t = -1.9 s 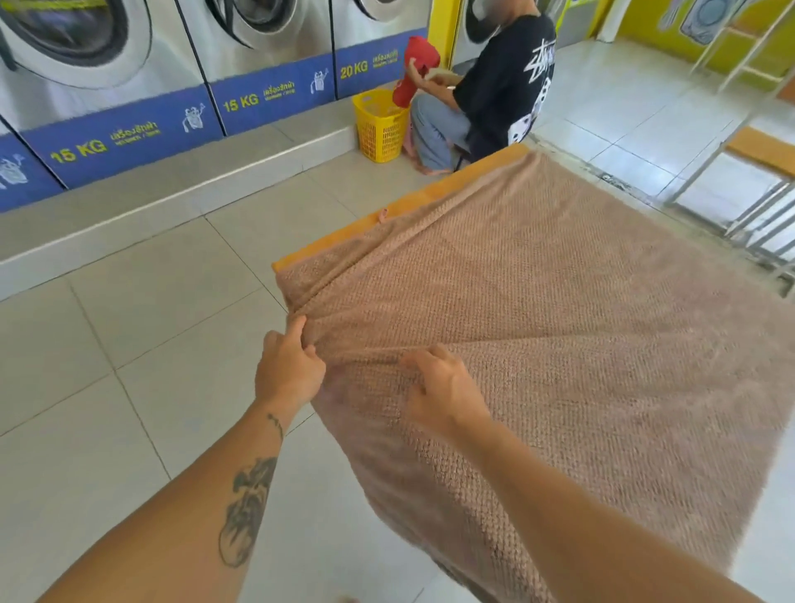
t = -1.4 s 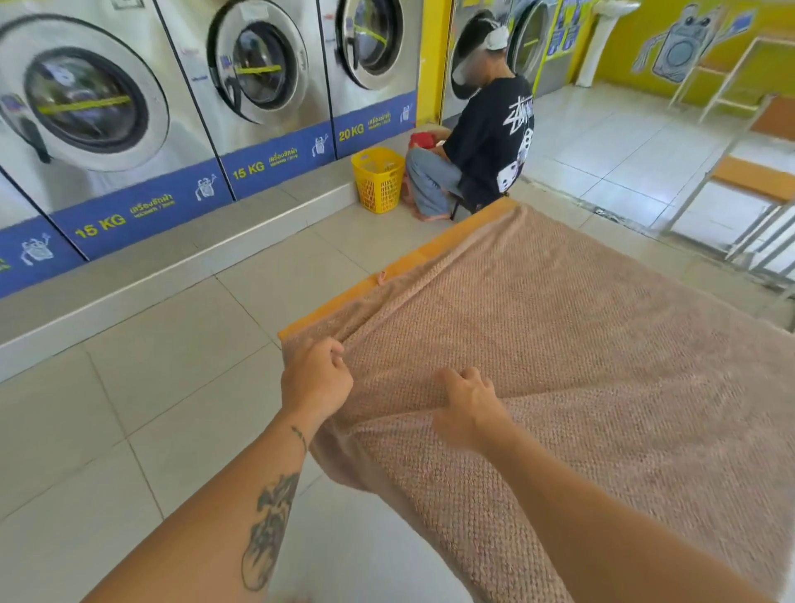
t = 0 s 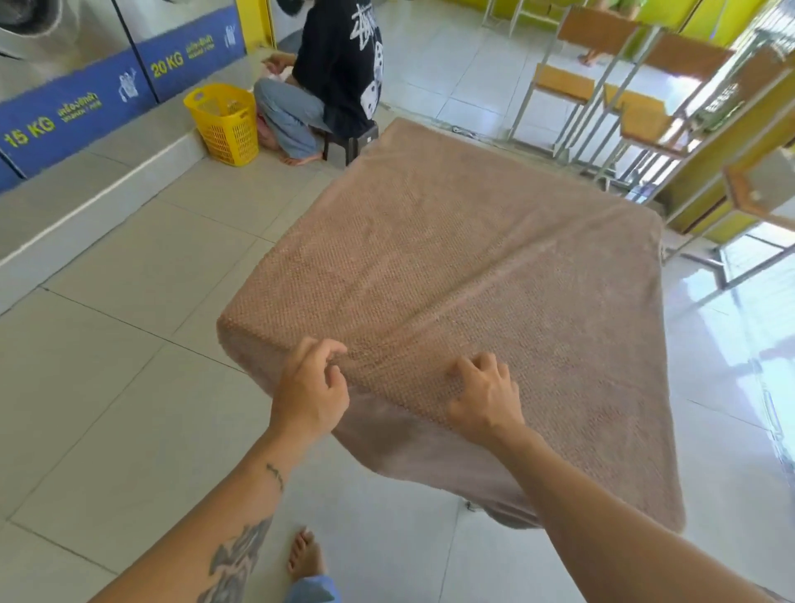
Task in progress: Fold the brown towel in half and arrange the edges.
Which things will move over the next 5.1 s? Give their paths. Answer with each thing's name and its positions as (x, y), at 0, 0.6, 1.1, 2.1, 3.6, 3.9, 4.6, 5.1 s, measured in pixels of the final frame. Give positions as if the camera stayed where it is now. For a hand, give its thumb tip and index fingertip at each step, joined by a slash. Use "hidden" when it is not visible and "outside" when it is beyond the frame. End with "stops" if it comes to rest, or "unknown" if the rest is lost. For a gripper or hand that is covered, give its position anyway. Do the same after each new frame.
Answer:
brown towel: (472, 305) (554, 338) (577, 348) (558, 366) (768, 366) (753, 357) (654, 330) (663, 303)
left hand: (331, 367)/(347, 352) (548, 474)/(537, 445) (599, 484)/(606, 492) (620, 561)/(622, 552) (731, 549)/(758, 565) (638, 553)/(647, 566) (477, 477)/(491, 494) (500, 393)/(497, 385)
right hand: (458, 397)/(454, 370) (686, 507)/(665, 469) (733, 520)/(715, 500) (707, 577)/(676, 534) (750, 530)/(711, 486) (746, 462)/(736, 471) (649, 349)/(650, 368) (611, 310)/(643, 334)

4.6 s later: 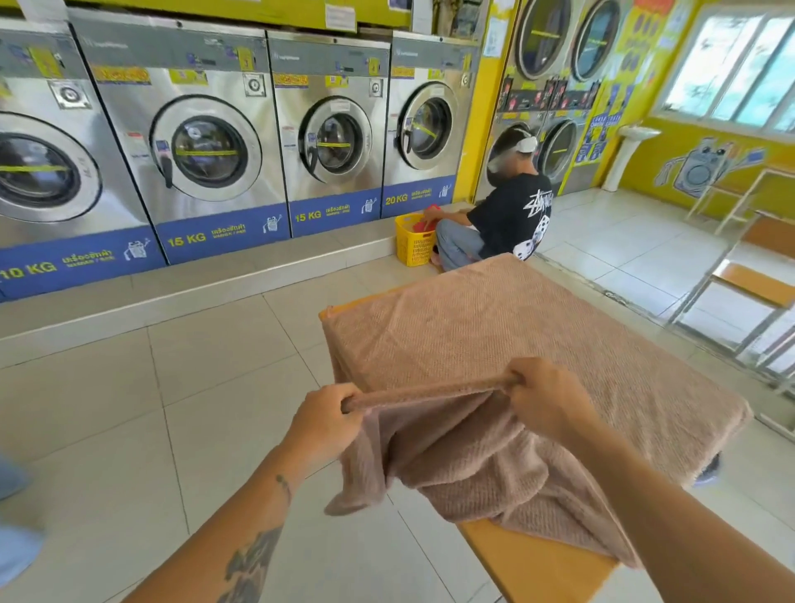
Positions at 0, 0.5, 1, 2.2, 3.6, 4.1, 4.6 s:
brown towel: (522, 373) (541, 362) (593, 360) (483, 357) (662, 362) (632, 339) (626, 336)
left hand: (367, 408)/(367, 417) (410, 374)/(413, 372) (481, 352)/(480, 346) (341, 363)/(345, 368) (637, 263)/(633, 267) (620, 249)/(605, 242) (620, 268)/(609, 248)
right hand: (522, 392)/(513, 402) (489, 343)/(495, 358) (506, 336)/(525, 342) (516, 262)/(504, 270) (776, 333)/(772, 343) (733, 320)/(722, 323) (717, 322)/(709, 325)

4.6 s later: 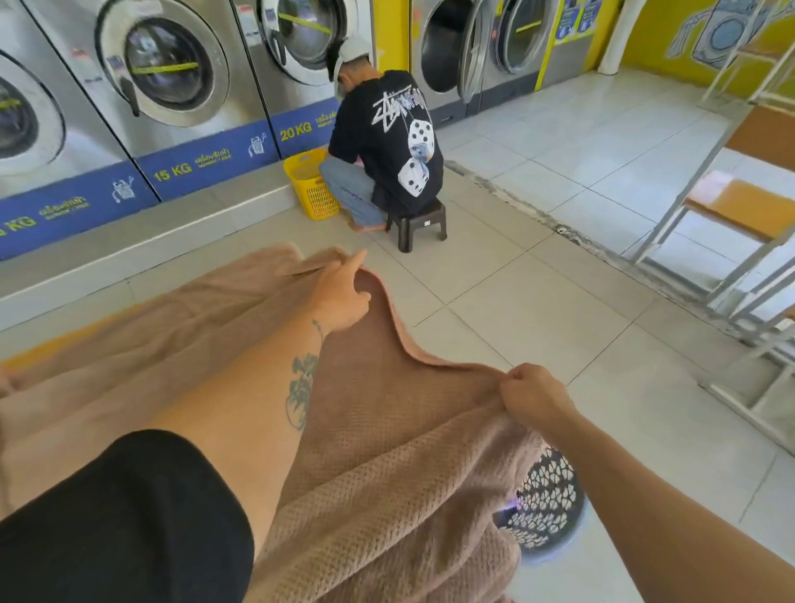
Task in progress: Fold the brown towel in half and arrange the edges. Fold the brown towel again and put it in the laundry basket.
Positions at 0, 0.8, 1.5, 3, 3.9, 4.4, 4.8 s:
brown towel: (335, 429) (222, 544) (138, 602) outside outside outside outside
left hand: (366, 290)/(359, 249) (177, 577)/(198, 563) outside outside outside outside outside
right hand: (510, 386)/(506, 384) (342, 563)/(334, 560) outside outside outside outside outside

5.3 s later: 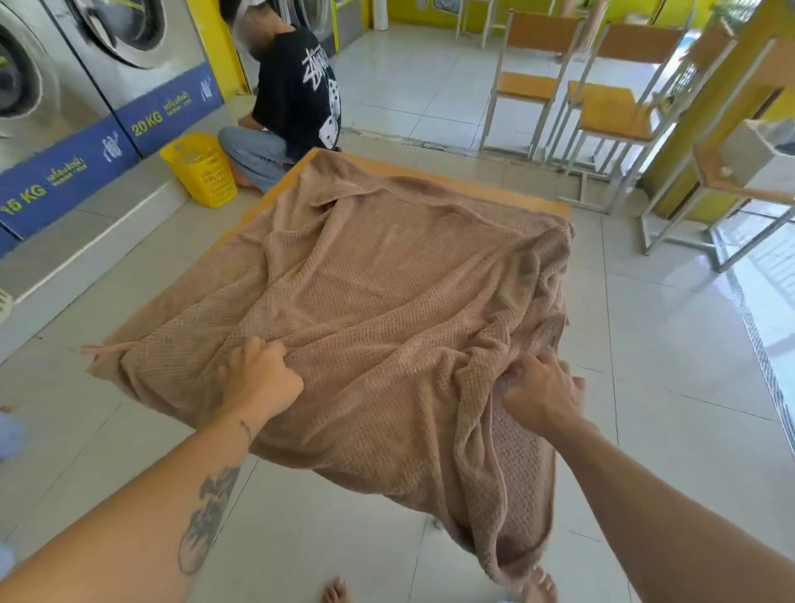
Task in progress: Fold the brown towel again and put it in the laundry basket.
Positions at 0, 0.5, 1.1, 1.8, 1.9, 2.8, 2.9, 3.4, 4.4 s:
brown towel: (379, 336) (427, 305) (412, 287) (493, 276) (493, 269) (488, 263) (488, 260) (480, 252) (361, 241)
left hand: (291, 366)/(293, 350) (503, 315)/(509, 317) (549, 290)/(540, 281) (576, 285)/(534, 267) (586, 290)/(531, 272) (568, 341)/(527, 290) (574, 353)/(531, 292) (526, 231)/(494, 222) (326, 205)/(326, 207)
right hand: (511, 386)/(510, 366) (625, 309)/(592, 293) (580, 238)/(570, 239) (572, 181)/(564, 193) (571, 180)/(562, 192) (573, 201)/(562, 200) (572, 202)/(559, 198) (540, 176)/(520, 179) (352, 173)/(344, 176)

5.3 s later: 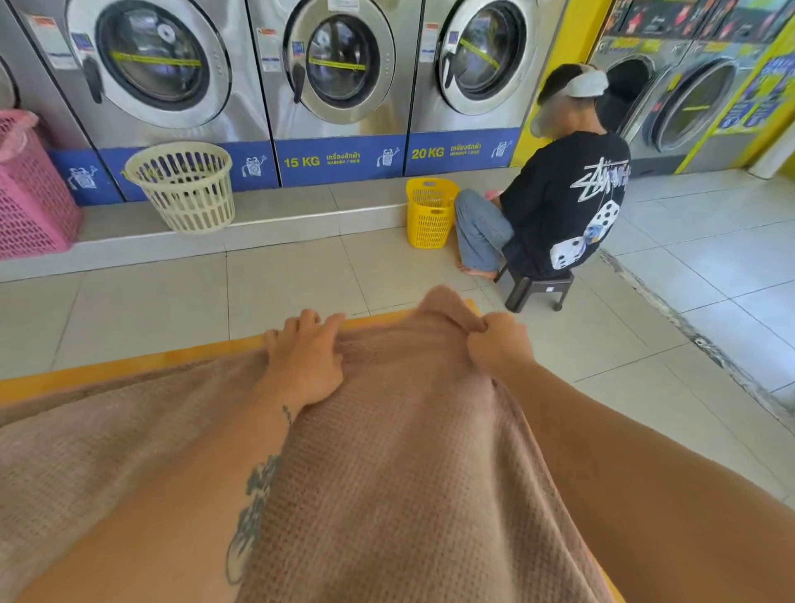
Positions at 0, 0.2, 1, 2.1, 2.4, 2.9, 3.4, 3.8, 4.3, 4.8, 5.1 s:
brown towel: (360, 472) (365, 471) outside outside outside outside outside outside outside outside outside
left hand: (338, 348)/(343, 320) (338, 340)/(341, 337) outside/(314, 568) unknown
right hand: (481, 340)/(474, 344) (483, 333)/(479, 338) (590, 587)/(580, 528) outside unknown

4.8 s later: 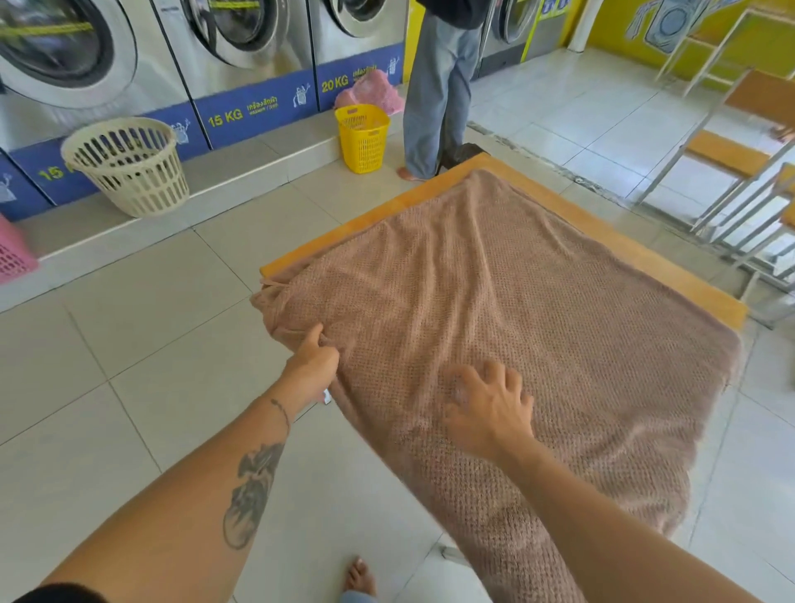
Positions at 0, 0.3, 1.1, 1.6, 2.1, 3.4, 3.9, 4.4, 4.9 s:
brown towel: (509, 348) (509, 357) (540, 360) (596, 355) (576, 339) (699, 304) (688, 257) (672, 266) (679, 284)
left hand: (324, 361)/(317, 323) (331, 370)/(328, 330) (443, 353)/(438, 330) (647, 401)/(624, 375) (714, 358)/(687, 321) (745, 287)/(737, 283) (750, 287)/(761, 291) (743, 345)/(757, 355) (701, 294)/(691, 290)
right hand: (450, 406)/(450, 370) (459, 428)/(443, 378) (586, 407)/(562, 363) outside/(782, 377) (774, 363)/(743, 342) (717, 296)/(689, 288) (651, 248)/(665, 251) (646, 244)/(653, 245) (664, 248)/(672, 250)

